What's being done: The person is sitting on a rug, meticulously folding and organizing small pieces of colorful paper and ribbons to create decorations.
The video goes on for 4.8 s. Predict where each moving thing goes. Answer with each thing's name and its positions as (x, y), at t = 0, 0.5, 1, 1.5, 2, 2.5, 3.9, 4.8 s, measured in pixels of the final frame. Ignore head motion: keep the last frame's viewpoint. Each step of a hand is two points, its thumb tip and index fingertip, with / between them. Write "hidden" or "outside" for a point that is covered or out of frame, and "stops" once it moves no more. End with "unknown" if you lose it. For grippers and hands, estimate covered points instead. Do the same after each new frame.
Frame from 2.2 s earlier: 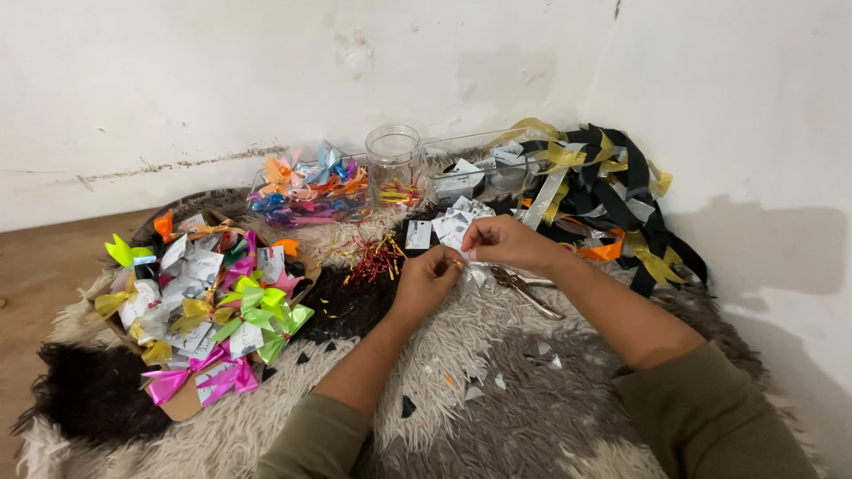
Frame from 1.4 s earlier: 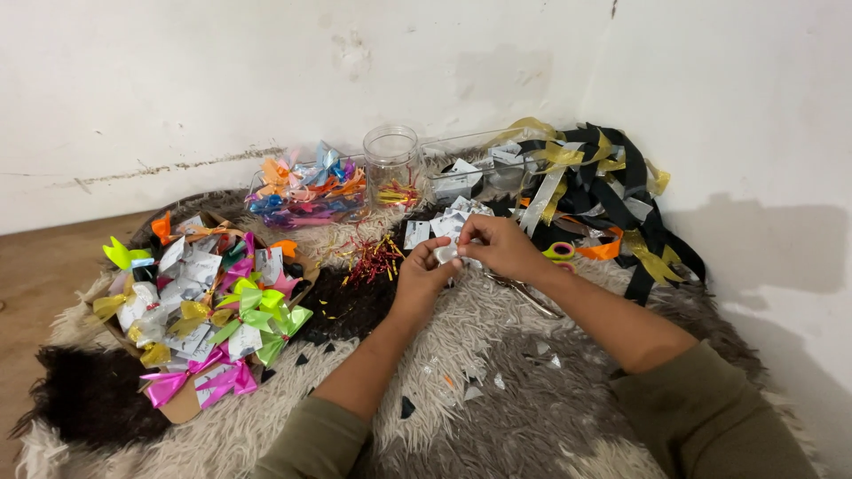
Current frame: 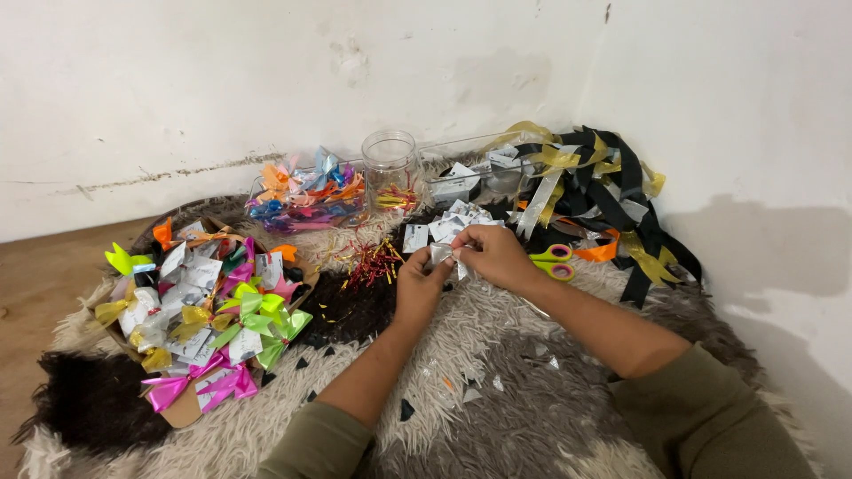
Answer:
silver ribbon bow: (446, 255) (445, 253) (442, 254) (471, 217) (468, 215) (469, 210) (459, 221) (454, 231)
white paper tag: hidden hidden hidden hidden hidden (436, 235) (457, 248) (450, 250)
left hand: (454, 263)/(448, 252) (456, 259)/(449, 262) (455, 262)/(450, 267) (454, 257)/(465, 238) (458, 265)/(474, 245) (447, 242)/(444, 245) (459, 256)/(454, 240) (450, 256)/(449, 242)
right hand: (458, 258)/(456, 251) (463, 252)/(456, 251) (463, 257)/(457, 254) (484, 211)/(483, 209) (479, 215)/(481, 211) (484, 210)/(483, 208) (472, 226)/(469, 220) (469, 233)/(467, 225)

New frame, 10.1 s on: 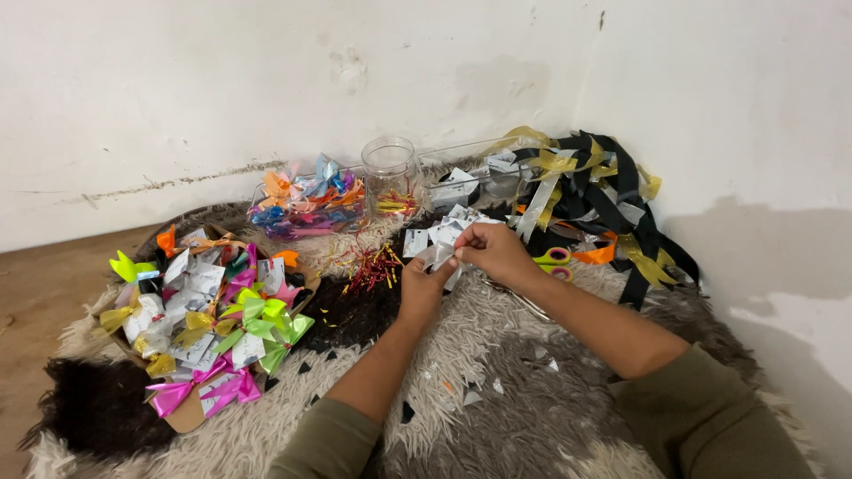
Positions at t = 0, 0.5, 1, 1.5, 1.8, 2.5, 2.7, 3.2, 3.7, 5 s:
silver ribbon bow: (441, 255) (434, 259) (432, 259) (436, 259) (441, 259) (441, 250) (444, 249) (368, 215) (128, 252) (121, 307)
white paper tag: (449, 270) (445, 272) hidden hidden hidden (443, 263) (445, 264) (375, 227) (145, 255) (139, 308)
left hand: (460, 259)/(451, 255) (455, 254)/(447, 258) (454, 254)/(450, 261) (455, 256)/(449, 255) (459, 260)/(452, 256) (455, 257)/(447, 256) (461, 264)/(453, 258) (372, 225)/(349, 213) (176, 243)/(117, 251) (452, 289)/(452, 263)
right hand: (459, 255)/(457, 250) (457, 260)/(451, 254) (454, 253)/(451, 249) (459, 256)/(453, 252) (462, 258)/(458, 257) (453, 267)/(446, 239) (457, 252)/(456, 248) (431, 393)/(423, 387) (426, 379)/(420, 374) (470, 246)/(460, 244)

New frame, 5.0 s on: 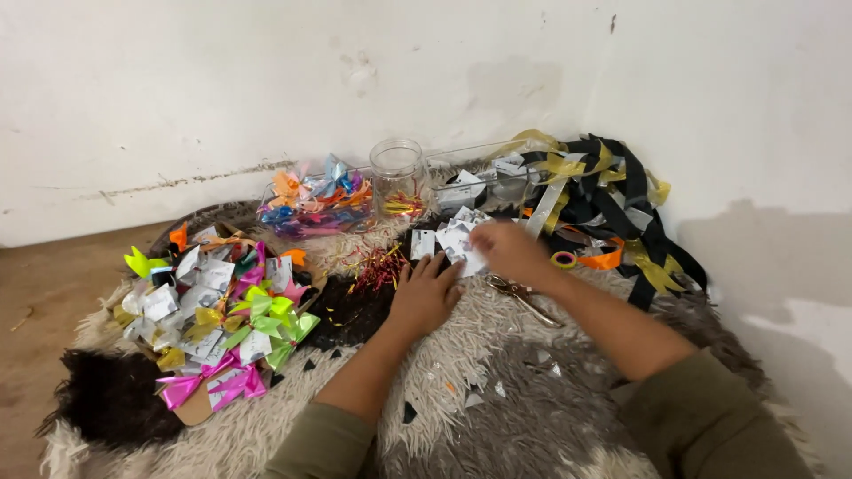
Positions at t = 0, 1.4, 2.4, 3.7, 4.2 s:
sheer gold ribbon: hidden (459, 261) (447, 263) (456, 282) (461, 267)
white paper tag: hidden (423, 247) (423, 244) (462, 260) hidden
left hand: (461, 290)/(462, 264) (420, 255)/(424, 247) (416, 258)/(419, 250) (447, 261)/(452, 259) (448, 265)/(453, 265)
right hand: (480, 247)/(470, 245) (471, 272)/(466, 271) (457, 269)/(450, 257) (468, 291)/(463, 253) (477, 287)/(476, 296)

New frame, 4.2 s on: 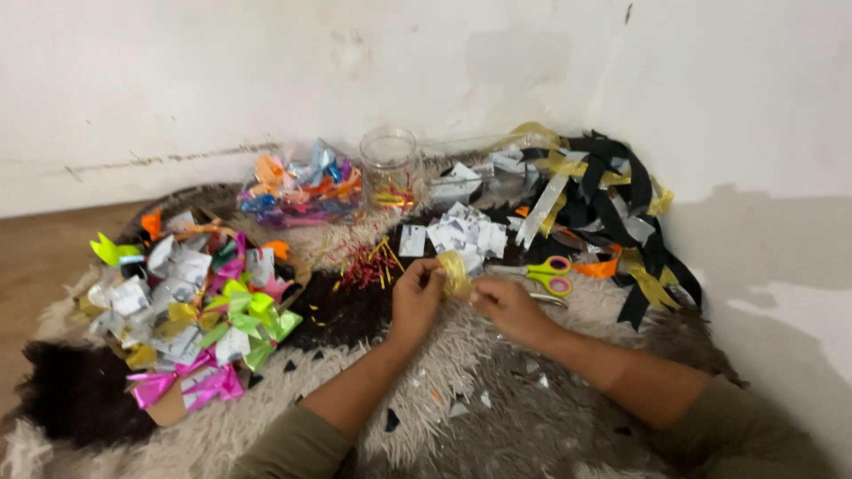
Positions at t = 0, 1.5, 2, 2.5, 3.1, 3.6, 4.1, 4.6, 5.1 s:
left hand: (441, 272)/(446, 273) (468, 294)/(461, 275) (471, 296)/(472, 293) (464, 293)/(468, 287) (460, 286)/(463, 283) (460, 291)/(457, 287) (463, 290)/(463, 287) (461, 288)/(464, 288) (467, 293)/(458, 295)
right hand: (470, 296)/(469, 305) (462, 281)/(461, 261) (463, 290)/(461, 267) (463, 283)/(464, 276) (467, 277)/(469, 257) (468, 288)/(468, 270) (464, 289)/(468, 276) (465, 288)/(468, 269) (475, 298)/(469, 266)

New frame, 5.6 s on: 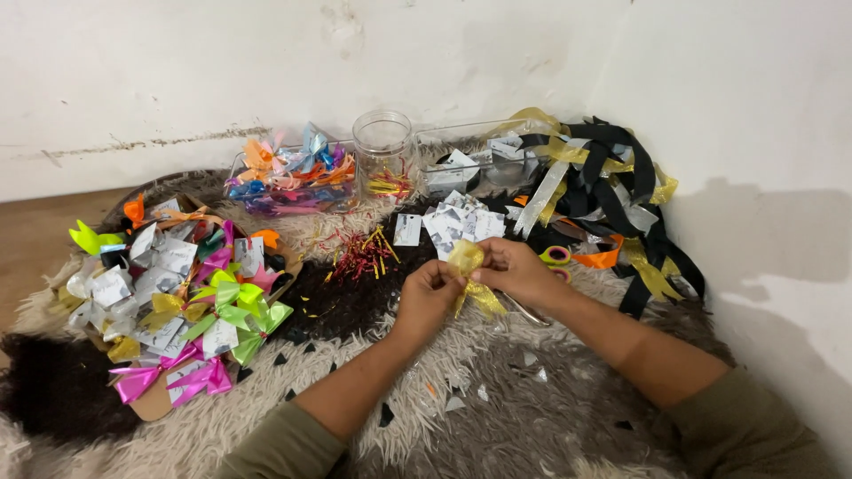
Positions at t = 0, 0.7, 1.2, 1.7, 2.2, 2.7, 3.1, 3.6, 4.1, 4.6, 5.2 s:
sheer gold ribbon: (467, 266) (466, 285) (464, 284) (452, 258) (461, 255) (457, 271) (454, 267) (452, 269) (475, 278) (461, 277) (466, 278)
white paper tag: hidden hidden hidden (446, 252) (455, 252) (464, 252) (458, 249) (458, 250) (460, 256) (456, 261) hidden
left hand: (465, 284)/(461, 283) (467, 286)/(461, 283) (463, 282)/(456, 283) (453, 274)/(449, 261) (452, 270)/(450, 262) (474, 291)/(476, 281) (466, 278)/(468, 269) (470, 280)/(467, 270) (473, 286)/(471, 275) (460, 281)/(455, 275) (468, 288)/(466, 281)
right hand: (469, 279)/(467, 255) (471, 274)/(469, 269) (462, 280)/(464, 262) (464, 287)/(468, 251) (468, 274)/(471, 265) (468, 276)/(474, 261) (466, 279)/(469, 260) (472, 277)/(472, 253) (489, 242)/(472, 243) (470, 270)/(465, 253) (474, 269)/(471, 255)

